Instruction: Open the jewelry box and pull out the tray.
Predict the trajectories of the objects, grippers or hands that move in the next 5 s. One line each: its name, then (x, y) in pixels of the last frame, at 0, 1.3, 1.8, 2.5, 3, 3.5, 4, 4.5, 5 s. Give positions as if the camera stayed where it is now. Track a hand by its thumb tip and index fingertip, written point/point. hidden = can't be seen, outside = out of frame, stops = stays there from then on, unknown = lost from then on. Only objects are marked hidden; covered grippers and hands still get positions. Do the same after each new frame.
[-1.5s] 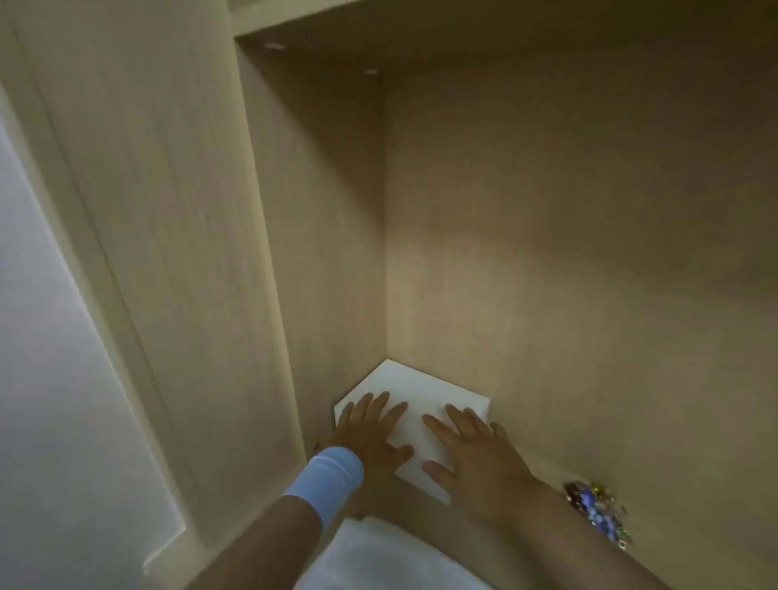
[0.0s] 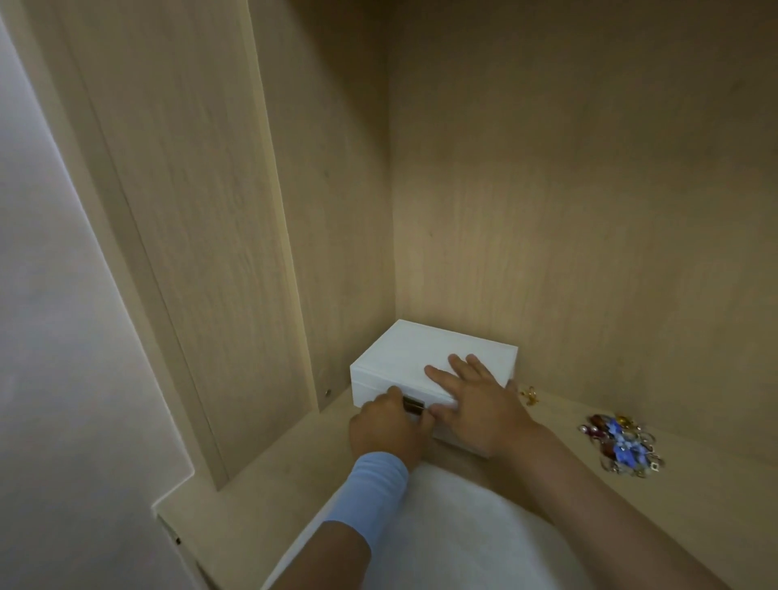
white jewelry box: (432, 377) (432, 391) (440, 366) stops
jewelry organizer tray: hidden (435, 400) (435, 400) (435, 400) (435, 400) (442, 410) (442, 412) (445, 411) (439, 379)
left hand: (433, 400)/(407, 400) (427, 333)/(439, 313) (419, 318)/(434, 277) (436, 366)/(442, 336) (420, 361)/(423, 347) (432, 358)/(439, 348) (434, 354)/(438, 349) (435, 350)/(437, 347) (434, 307)/(437, 310)
right hand: (431, 400)/(430, 360) (478, 374)/(482, 337) (510, 294)/(531, 278) (457, 393)/(459, 345) (455, 374)/(451, 361) (467, 362)/(465, 357) (469, 358)/(463, 355) (465, 352)/(457, 351) (476, 324)/(462, 328)

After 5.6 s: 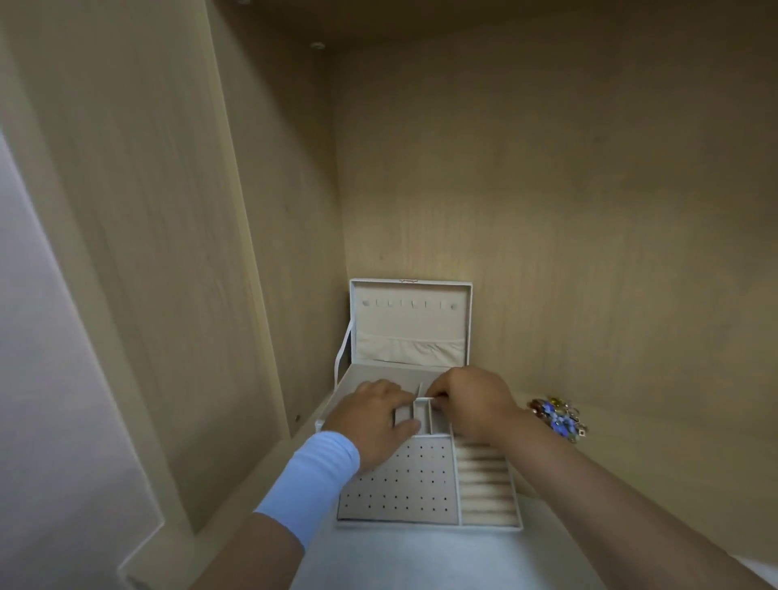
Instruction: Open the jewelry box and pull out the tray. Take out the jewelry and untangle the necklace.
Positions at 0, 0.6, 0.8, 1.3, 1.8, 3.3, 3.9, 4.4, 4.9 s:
jewelry organizer tray: (423, 466) (422, 464) (424, 484) (416, 545) (414, 504) stops
tangled necklace chains: hidden (370, 400) (370, 400) (370, 400) (370, 400) (368, 386) (361, 396) (396, 343) (569, 342)
left hand: (417, 418)/(416, 389) (406, 470)/(377, 410) (399, 474)/(369, 413) (383, 481)/(366, 436) (365, 391)/(372, 375) (358, 364)/(370, 361) (346, 374)/(351, 370) (395, 318)/(394, 310) (570, 311)/(574, 302)
right hand: (437, 395)/(424, 395) (432, 555)/(444, 429) (433, 579)/(447, 446) (416, 578)/(433, 497) (402, 381)/(390, 370) (376, 368)/(377, 376) (373, 399)/(364, 400) (401, 331)/(397, 333) (576, 326)/(568, 329)

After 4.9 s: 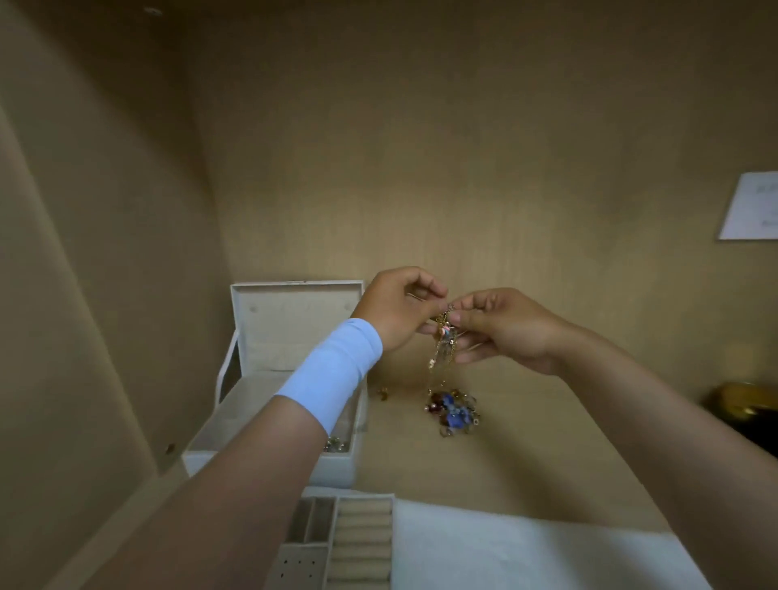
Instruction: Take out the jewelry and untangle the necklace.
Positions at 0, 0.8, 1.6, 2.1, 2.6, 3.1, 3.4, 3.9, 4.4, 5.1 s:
jewelry organizer tray: (331, 544) (331, 544) (305, 571) (304, 545) (299, 418) (302, 410) (300, 412) (276, 409) stops
tangled necklace chains: (442, 338) (551, 480) stops
left hand: (442, 306)/(444, 297) (535, 465)/(546, 465) (331, 573)/(325, 521) outside/(247, 522) (258, 474)/(259, 410) (269, 444)/(272, 401) (289, 430)/(285, 397) (328, 390)/(338, 366) (417, 404)/(405, 377) (458, 391)/(466, 373)
right hand: (449, 321)/(442, 324) (553, 463)/(550, 461) outside/(360, 515) outside/(330, 514) (295, 471)/(317, 396) (294, 442)/(316, 387) (290, 451)/(316, 397) (363, 405)/(368, 371) (425, 418)/(457, 385) (499, 399)/(485, 383)

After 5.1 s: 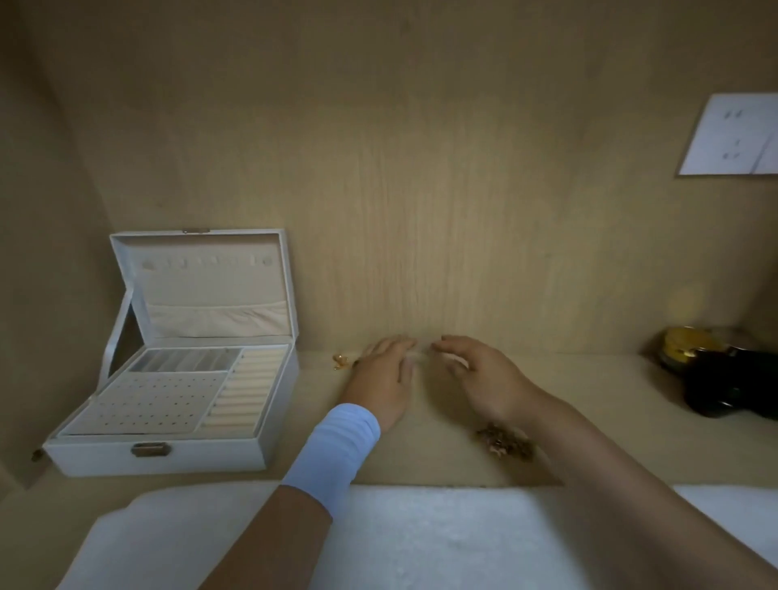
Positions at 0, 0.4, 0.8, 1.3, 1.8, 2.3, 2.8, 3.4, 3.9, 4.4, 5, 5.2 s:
tangled necklace chains: (504, 443) (506, 443) (494, 444) (497, 440) (503, 436) (508, 440) (503, 435) (486, 430) (485, 425) (498, 439) (515, 452) (511, 449)
gold charm necklace: hidden hidden hidden hidden hidden hidden hidden hidden (456, 445) (437, 449) (456, 438) (457, 432)
left hand: (405, 356)/(413, 335) (503, 440)/(508, 405) (504, 481)/(477, 391) (485, 465)/(483, 404) (497, 481)/(514, 439) (508, 484)/(526, 449) (502, 480)/(487, 471) (486, 451)/(472, 446) (442, 451)/(441, 449) (412, 448)/(409, 452) (442, 431)/(442, 436) (437, 427)/(438, 433)
right hand: (450, 361)/(434, 344) (516, 423)/(506, 388) (512, 442)/(484, 404) (526, 450)/(506, 407) (530, 454)/(529, 396) (527, 466)/(511, 401) (525, 461)/(499, 407) (494, 442)/(479, 426) (475, 436)/(454, 414) (476, 418)/(475, 417) (474, 409)/(480, 413) (471, 409)/(475, 411)

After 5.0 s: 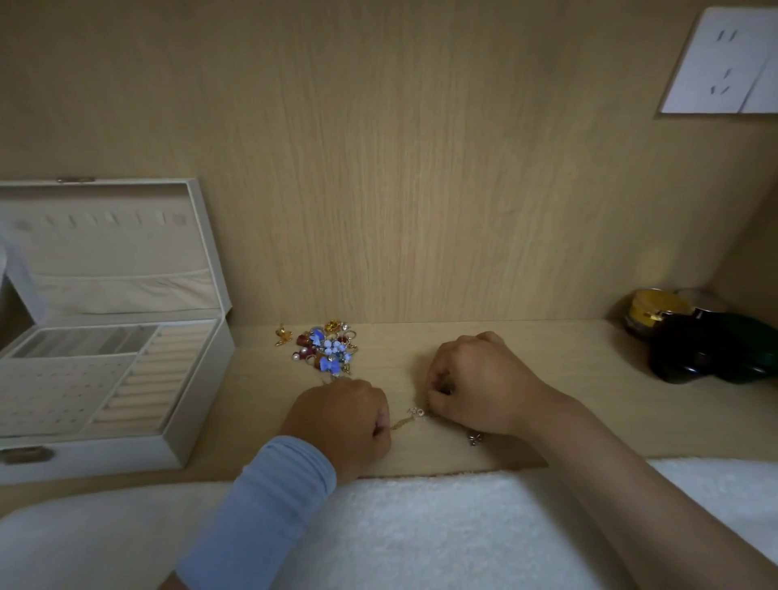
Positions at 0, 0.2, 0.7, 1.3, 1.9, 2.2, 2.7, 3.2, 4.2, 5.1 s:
tangled necklace chains: (469, 432) (465, 429) (447, 421) (434, 415) (453, 418) (459, 417) (462, 427) (462, 427) (453, 413) (463, 423)
gold charm necklace: (406, 420) (406, 413) (401, 406) (371, 413) (375, 406) (370, 426) (269, 467) (392, 429) (399, 391) (390, 395)
left hand: (389, 413)/(390, 418) (384, 409)/(384, 416) (372, 384)/(376, 399) (344, 384)/(328, 404) (321, 374)/(299, 401) (313, 416)/(299, 424) (418, 401)/(419, 405) (394, 398)/(404, 404) (382, 391)/(384, 406) (372, 391)/(361, 407)
right hand: (426, 386)/(434, 390) (423, 387)/(428, 388) (420, 402)/(418, 402) (468, 386)/(470, 391) (427, 410)/(421, 406) (450, 409)/(436, 399) (443, 409)/(430, 409) (431, 409)/(424, 405) (425, 340)/(446, 372) (418, 374)/(419, 382)

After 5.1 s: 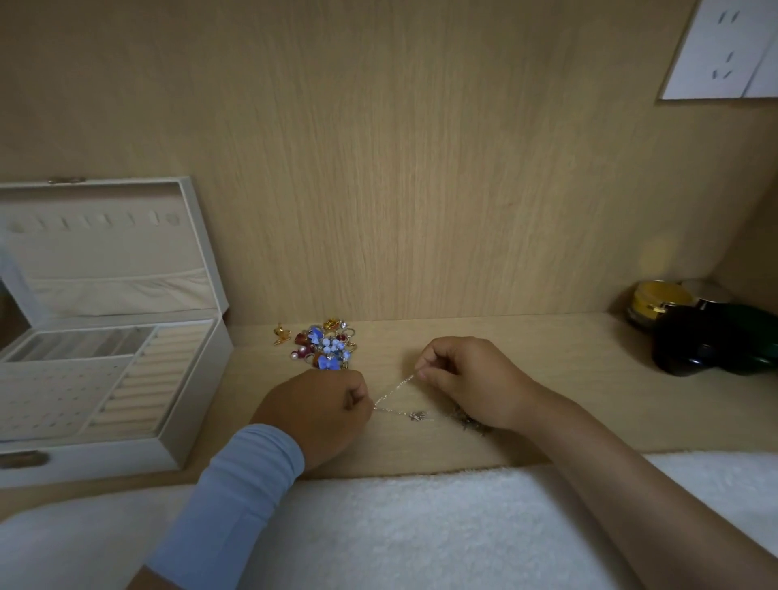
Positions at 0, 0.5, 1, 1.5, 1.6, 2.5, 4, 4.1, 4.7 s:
tangled necklace chains: (464, 420) (462, 412) (447, 417) (456, 418) (460, 409) (474, 406) (455, 406) (459, 405) (468, 403)
gold charm necklace: (389, 393) (344, 418) (295, 445) stops
left hand: (371, 389)/(360, 405) (416, 385)/(423, 370) (465, 470)/(482, 424) (464, 483)/(473, 407) (460, 473)/(462, 390) (498, 424)/(499, 376) (502, 466)/(522, 408) (496, 438)/(510, 380) (516, 447)/(518, 384)
right hand: (417, 371)/(419, 379) (480, 372)/(470, 375) (509, 437)/(476, 396) (520, 430)/(509, 372) (532, 415)/(519, 360) (595, 329)/(585, 342) (522, 426)/(514, 367) (520, 425)/(513, 364) (524, 427)/(507, 372)

